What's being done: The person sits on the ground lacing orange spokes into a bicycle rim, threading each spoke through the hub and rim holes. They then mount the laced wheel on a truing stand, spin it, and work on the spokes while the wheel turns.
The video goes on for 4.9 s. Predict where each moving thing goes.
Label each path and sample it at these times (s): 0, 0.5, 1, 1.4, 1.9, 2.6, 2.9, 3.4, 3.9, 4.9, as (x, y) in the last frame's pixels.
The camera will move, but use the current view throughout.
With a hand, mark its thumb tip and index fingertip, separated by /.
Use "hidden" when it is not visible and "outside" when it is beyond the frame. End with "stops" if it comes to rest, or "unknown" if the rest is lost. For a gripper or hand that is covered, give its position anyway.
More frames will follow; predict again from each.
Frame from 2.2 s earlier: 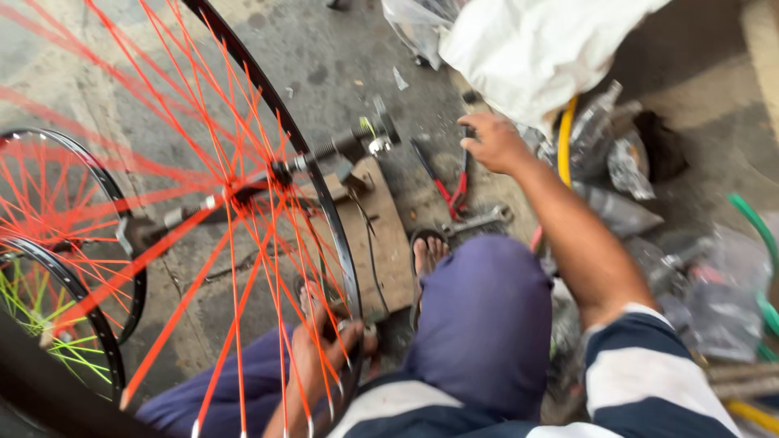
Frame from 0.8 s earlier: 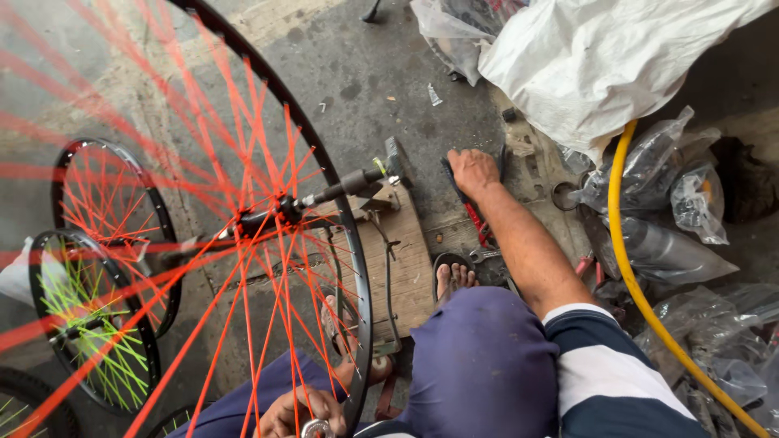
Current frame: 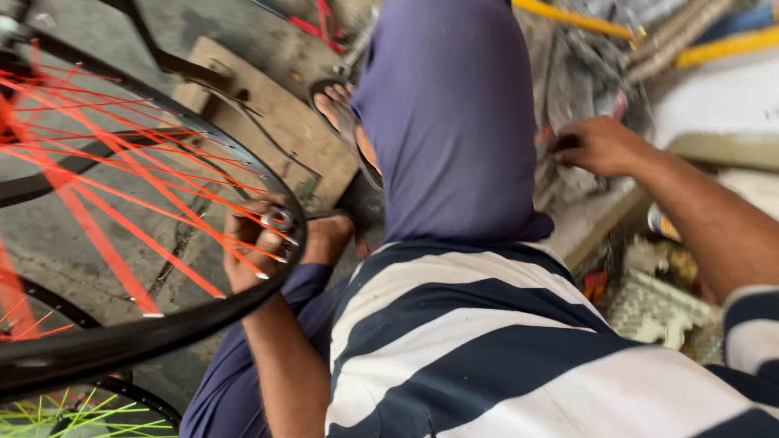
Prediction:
black bicycle wheel with orange spokes: (73, 158) (95, 178) (236, 87) (245, 52) (251, 23) (208, 54) (230, 49) (233, 54) (236, 54) (248, 47)
small round metal spoke wrench: (279, 220) (267, 218) (285, 170) (295, 152) (283, 153) (281, 91) (281, 91) (282, 100) (281, 93) (304, 88)
left hand: (276, 232)/(264, 208) (285, 230)/(272, 202) (300, 172)/(281, 153) (300, 157)/(283, 140) (268, 160)/(234, 149) (331, 219)/(305, 213) (341, 210)/(314, 203) (337, 212)/(310, 202) (340, 212)/(314, 205) (330, 211)/(310, 205)
right hand: (557, 160)/(553, 150) (610, 261)/(614, 258) unknown

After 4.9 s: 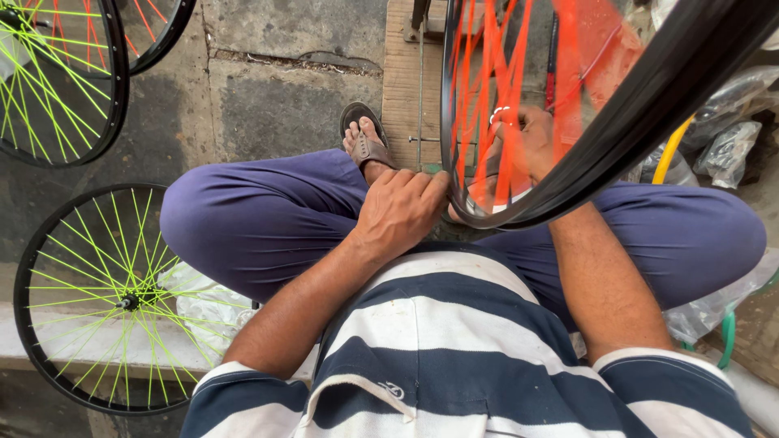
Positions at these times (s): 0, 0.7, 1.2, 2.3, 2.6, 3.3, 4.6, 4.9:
black bicycle wheel with orange spokes: (560, 79) (562, 84) (561, 86) (600, 45) (597, 47) (601, 39) (597, 30) (602, 21)
small round metal spoke wrench: (500, 118) (490, 143) (492, 142) (477, 134) (474, 136) (473, 138) (478, 132) (474, 138)
left hand: (439, 199)/(439, 182) (454, 209)/(453, 185) (458, 212)/(455, 190) (471, 110)/(470, 95) (470, 113)/(470, 99) (470, 116)/(468, 102) (469, 105)/(469, 83) (471, 113)/(472, 98)
right hand: (496, 126)/(494, 121) (485, 126)/(483, 131) (489, 121)/(484, 134) (478, 138)/(473, 119) (463, 147)/(464, 125) (472, 154)/(462, 141) (484, 143)/(482, 122) (479, 145)/(480, 127)

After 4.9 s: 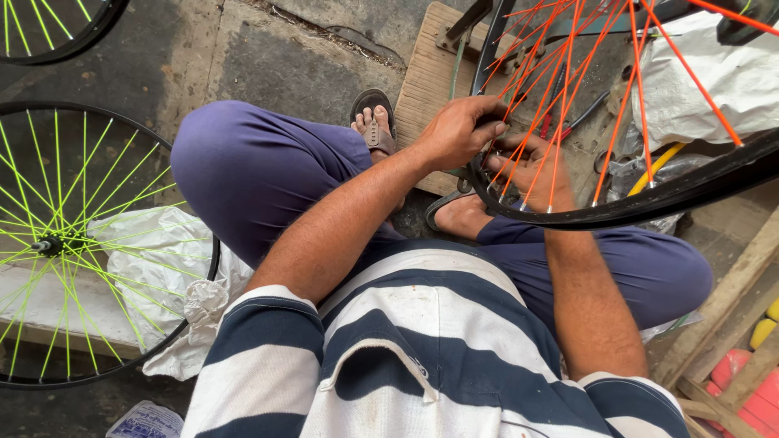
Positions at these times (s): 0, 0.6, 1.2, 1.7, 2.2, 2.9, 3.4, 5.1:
black bicycle wheel with orange spokes: (633, 79) outside outside outside (609, 64) outside outside outside
small round metal spoke wrench: (491, 152) hidden hidden hidden (488, 159) (477, 157) (468, 155) hidden
left hand: (501, 128)/(503, 115) (499, 162)/(497, 148) (502, 153)/(498, 139) (486, 154)/(491, 129) (492, 174)/(500, 145) (496, 165)/(484, 134) (468, 169)/(489, 147) outside
right hand: (494, 159)/(497, 144) (492, 180)/(500, 159) (493, 185)/(500, 172) (492, 203)/(500, 191) (507, 214)/(521, 200) (493, 203)/(497, 185) (509, 210)/(506, 192) (500, 142)/(507, 122)

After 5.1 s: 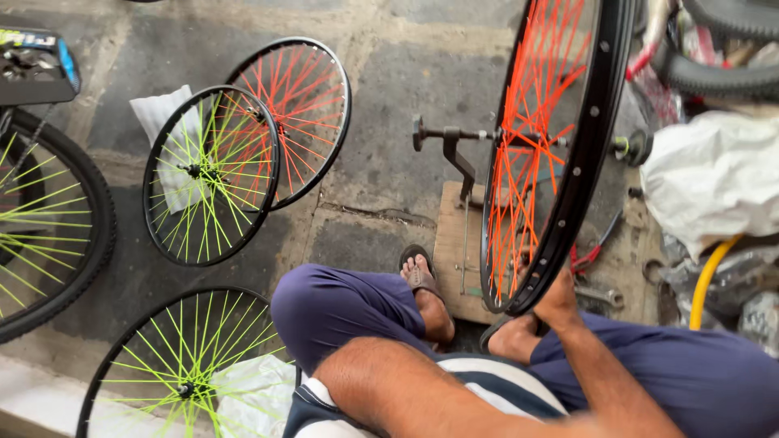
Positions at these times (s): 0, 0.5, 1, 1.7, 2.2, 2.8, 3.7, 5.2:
black bicycle wheel with orange spokes: (536, 140) (542, 142) (546, 144) (558, 209) (565, 237) (562, 236) (580, 231) (575, 230)
small round metal spoke wrench: hidden (517, 265) (520, 268) (531, 268) (539, 269) (536, 268) (503, 280) (502, 280)
right hand: (525, 270)/(525, 253) (521, 267)/(520, 254) (524, 268)/(524, 255) (572, 265)/(556, 259) (549, 265)/(555, 254) (542, 264)/(544, 251) (506, 287)/(507, 266) (490, 292)/(509, 276)

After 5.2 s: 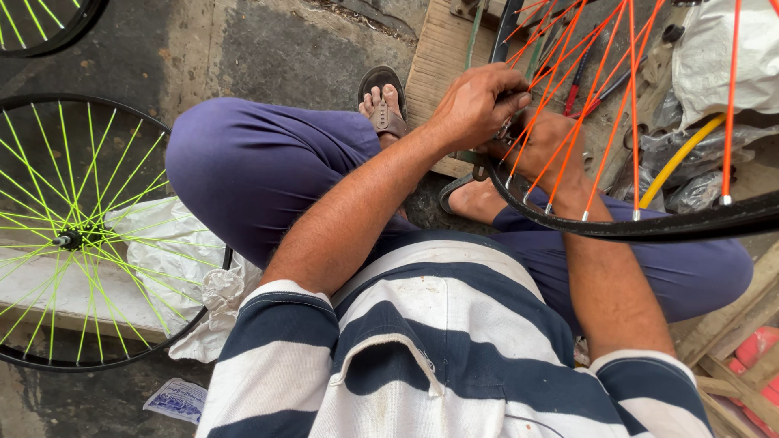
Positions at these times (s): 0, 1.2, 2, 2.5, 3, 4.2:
black bicycle wheel with orange spokes: (639, 79) (645, 79) (645, 71) (649, 74) (653, 71) (636, 83)
small round metal spoke wrench: (506, 131) (509, 147) (502, 143) (516, 141) (518, 142) (504, 122)
left hand: (526, 98)/(522, 89) (543, 128)/(527, 52) (542, 125)/(524, 50) (544, 127)/(524, 56) (548, 116)/(531, 55) (558, 92)/(553, 74)
right hand: (487, 145)/(516, 127) (518, 142)/(516, 130) (500, 139)/(504, 127) (532, 130)/(536, 113) (529, 134)/(532, 119) (512, 114)/(516, 95)

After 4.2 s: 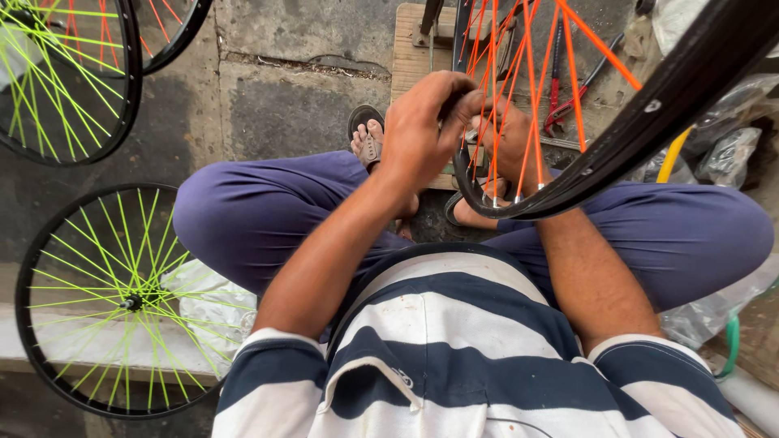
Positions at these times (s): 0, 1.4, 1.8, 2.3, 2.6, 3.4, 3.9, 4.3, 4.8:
black bicycle wheel with orange spokes: (572, 73) (567, 31) outside outside outside outside (548, 77) stops
left hand: (481, 102)/(473, 87) (454, 205)/(453, 195) (496, 198)/(485, 163) (463, 195)/(462, 179) (443, 187)/(438, 167) (452, 212)/(445, 195) (461, 214)/(459, 189) stops
right hand: (476, 125)/(476, 108) (503, 122)/(499, 120) (489, 120)/(494, 117) (496, 122)/(498, 129) (495, 126)/(493, 127) (481, 135)/(480, 137) (488, 140)/(495, 118) (492, 142)/(492, 141) (494, 144)/(494, 143)

